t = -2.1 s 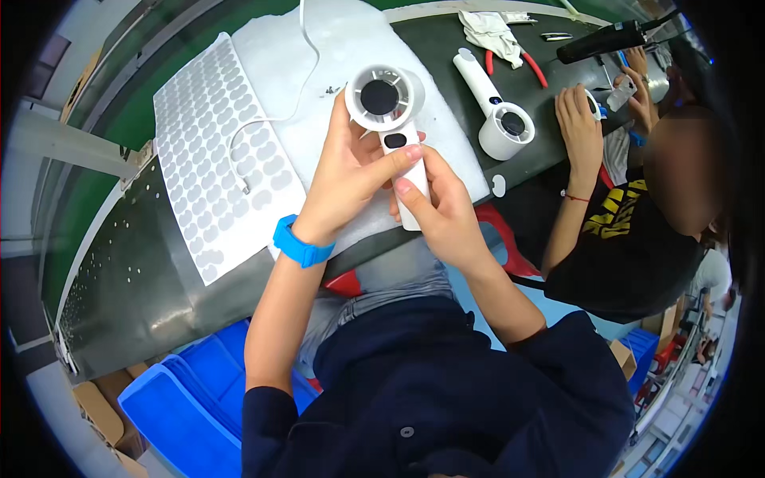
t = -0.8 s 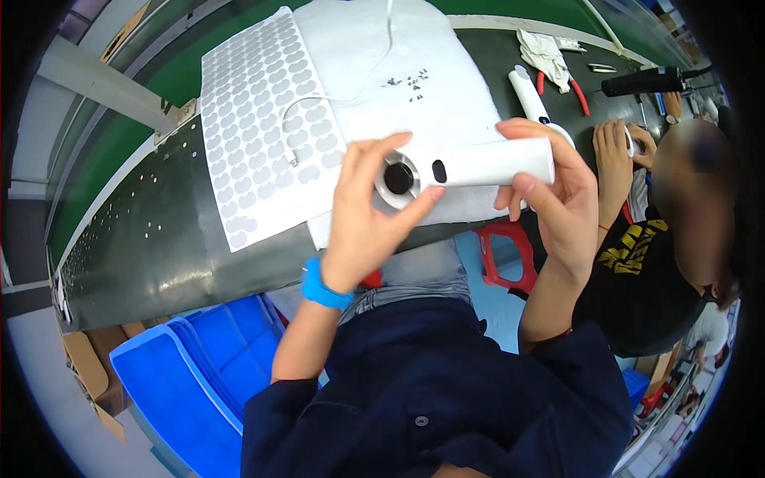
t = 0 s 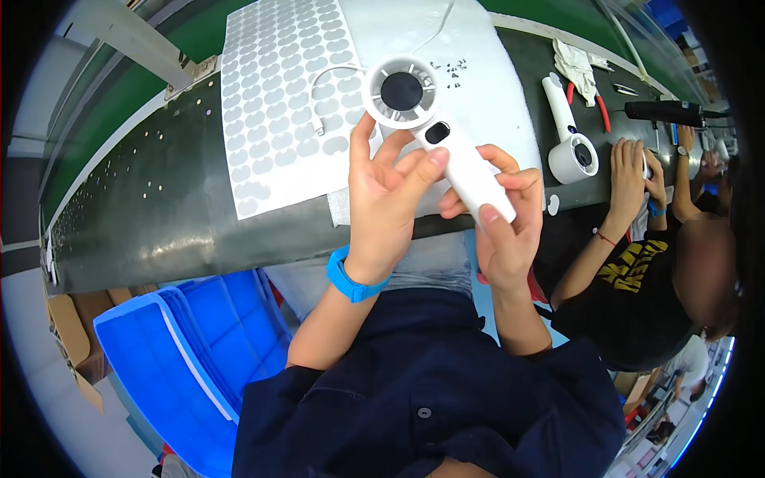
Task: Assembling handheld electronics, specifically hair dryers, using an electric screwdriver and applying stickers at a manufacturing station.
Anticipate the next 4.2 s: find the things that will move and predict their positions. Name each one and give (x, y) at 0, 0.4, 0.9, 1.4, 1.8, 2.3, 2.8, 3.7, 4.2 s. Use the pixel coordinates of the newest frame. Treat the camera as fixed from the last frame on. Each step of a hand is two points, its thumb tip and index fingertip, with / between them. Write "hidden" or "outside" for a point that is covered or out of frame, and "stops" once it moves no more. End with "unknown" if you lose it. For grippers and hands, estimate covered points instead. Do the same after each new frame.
white handheld dryer: (440, 141) (430, 151) (441, 161) (445, 154) (445, 155) (429, 176) (443, 188) (437, 156) (451, 158)
black electric screwdriver: (663, 112) (663, 112) (663, 112) (663, 112) (663, 112) (663, 112) (663, 112) (663, 112) (652, 84)
left hand: (437, 154)/(383, 106) (435, 158)/(376, 97) (425, 192)/(369, 134) (433, 195)/(396, 121) (439, 181)/(382, 123) (440, 185)/(400, 126) (422, 158)/(442, 148) (457, 171)/(452, 127) (490, 168)/(479, 148)
right hand: (490, 204)/(497, 175) (460, 218)/(474, 170) (515, 180)/(515, 141) (476, 147)/(478, 97) (476, 217)/(502, 193) (437, 250)/(457, 230) (521, 237)/(549, 199) (628, 106)/(651, 108) (640, 65)/(649, 75)

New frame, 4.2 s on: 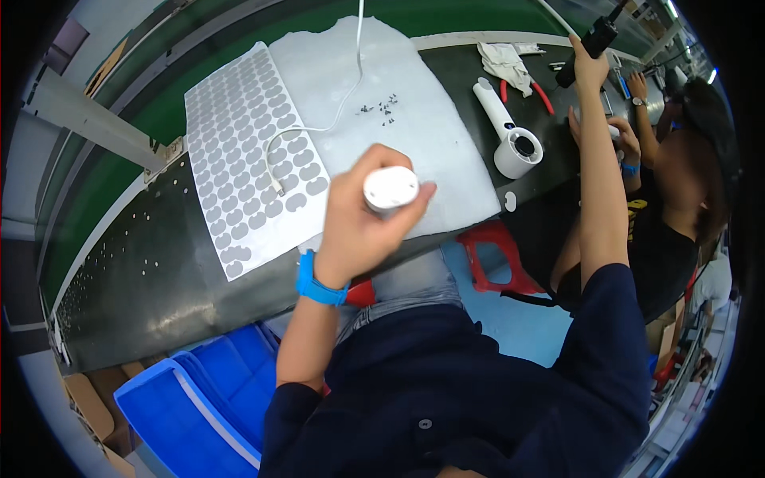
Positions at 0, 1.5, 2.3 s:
white handheld dryer: (390, 194) (396, 155) (406, 180)
black electric screwdriver: (588, 50) (637, 113) (620, 134)
left hand: (426, 192)/(411, 177) (445, 143)/(443, 134) (469, 182)/(468, 166)

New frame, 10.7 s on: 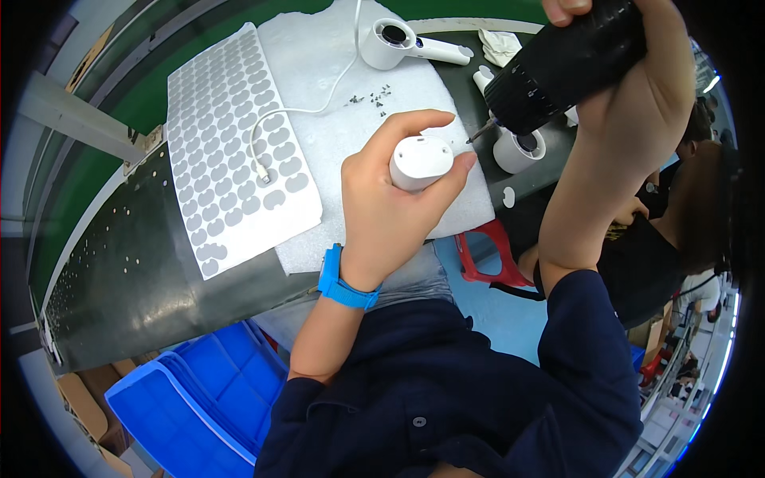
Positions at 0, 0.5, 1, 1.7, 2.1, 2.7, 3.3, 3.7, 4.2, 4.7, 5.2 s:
white handheld dryer: (418, 167) (414, 169) (418, 174) (427, 174) (418, 173) (424, 172) (305, 114) (294, 98) (293, 112) (382, 158) (379, 162)
black electric screwdriver: (564, 66) (586, 83) (558, 79) (561, 80) (559, 82) (564, 88) (623, 111) (623, 122) (614, 114) (591, 93) (557, 84)
small black screw: (467, 141) (467, 158) (445, 155) (450, 157) (443, 155) (441, 156) hidden hidden hidden (389, 132) (384, 142)
left hand: (464, 163)/(448, 129) (426, 171)/(435, 154) (440, 176)/(436, 151) (456, 176)/(447, 155) (435, 171)/(424, 153) (453, 172)/(443, 155) (354, 105)/(351, 89) (337, 93)/(327, 78) (339, 105)/(332, 93) (432, 155)/(423, 155) (433, 162)/(429, 155)

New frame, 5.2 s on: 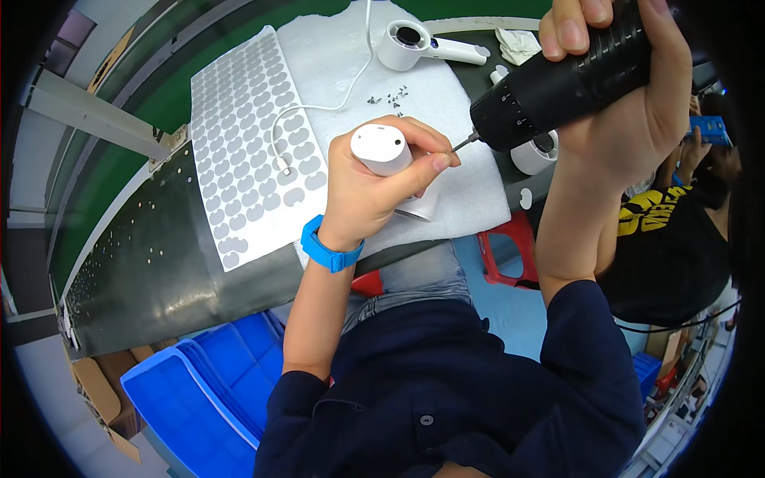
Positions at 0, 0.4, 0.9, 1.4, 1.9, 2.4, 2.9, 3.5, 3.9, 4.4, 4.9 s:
white handheld dryer: (392, 161) (396, 160) (397, 162) (474, 169) (479, 173) (482, 170) (483, 172) (485, 174) (482, 167) (457, 173) (420, 165)
black electric screwdriver: (559, 81) (559, 86) (569, 93) (636, 97) (604, 91) (604, 93) (602, 100) (607, 108) (603, 92) (597, 44) (547, 45)
small black screw: (397, 142) (401, 140) (403, 138) (504, 152) (513, 158) (517, 155) (518, 158) hidden hidden hidden hidden
small black screw: (454, 151) (457, 147) (455, 142) (521, 151) (484, 155) (480, 155) (479, 159) (482, 162) (478, 152) hidden hidden
left hand: (444, 161)/(440, 154) (446, 158)/(446, 153) (452, 163)/(443, 129) (499, 172)/(497, 148) (508, 184)/(503, 154) (512, 183)/(503, 151) (515, 185)/(506, 155) (519, 184)/(510, 158) (514, 175)/(503, 150) (492, 174)/(475, 163) (463, 159)/(449, 160)

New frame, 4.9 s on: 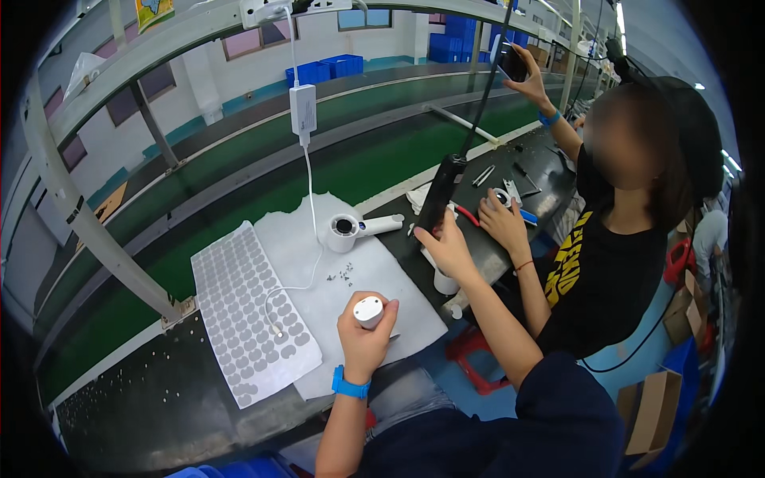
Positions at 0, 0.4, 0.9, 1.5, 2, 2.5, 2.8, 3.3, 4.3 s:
white handheld dryer: (368, 315) (356, 335) (353, 348) (394, 374) (348, 352) (347, 338) (358, 342) (363, 339) (390, 358)
black electric screwdriver: (439, 195) (437, 212) stops
gray oval sticker: (453, 311) (453, 311) (453, 311) (453, 311) (453, 311) (457, 305) (423, 305) (382, 308) (356, 360)
small black screw: hidden hidden hidden hidden (353, 339) (356, 325) (369, 328) (376, 324) hidden
left hand: (396, 304)/(387, 307) (384, 321)/(376, 325) (372, 338)/(360, 336) (454, 388)/(433, 370) (362, 352)/(360, 336) (371, 338)/(362, 327) (385, 341)/(369, 330) (388, 337)/(361, 322) (415, 352)/(397, 338)
right hand: (418, 230)/(434, 207) (420, 271)/(428, 243) (337, 304)/(332, 296) (385, 275)/(383, 266) (478, 304)/(479, 306) (473, 304)/(474, 298) (450, 292)/(450, 297) (412, 295)/(407, 294) (397, 348)/(398, 312)

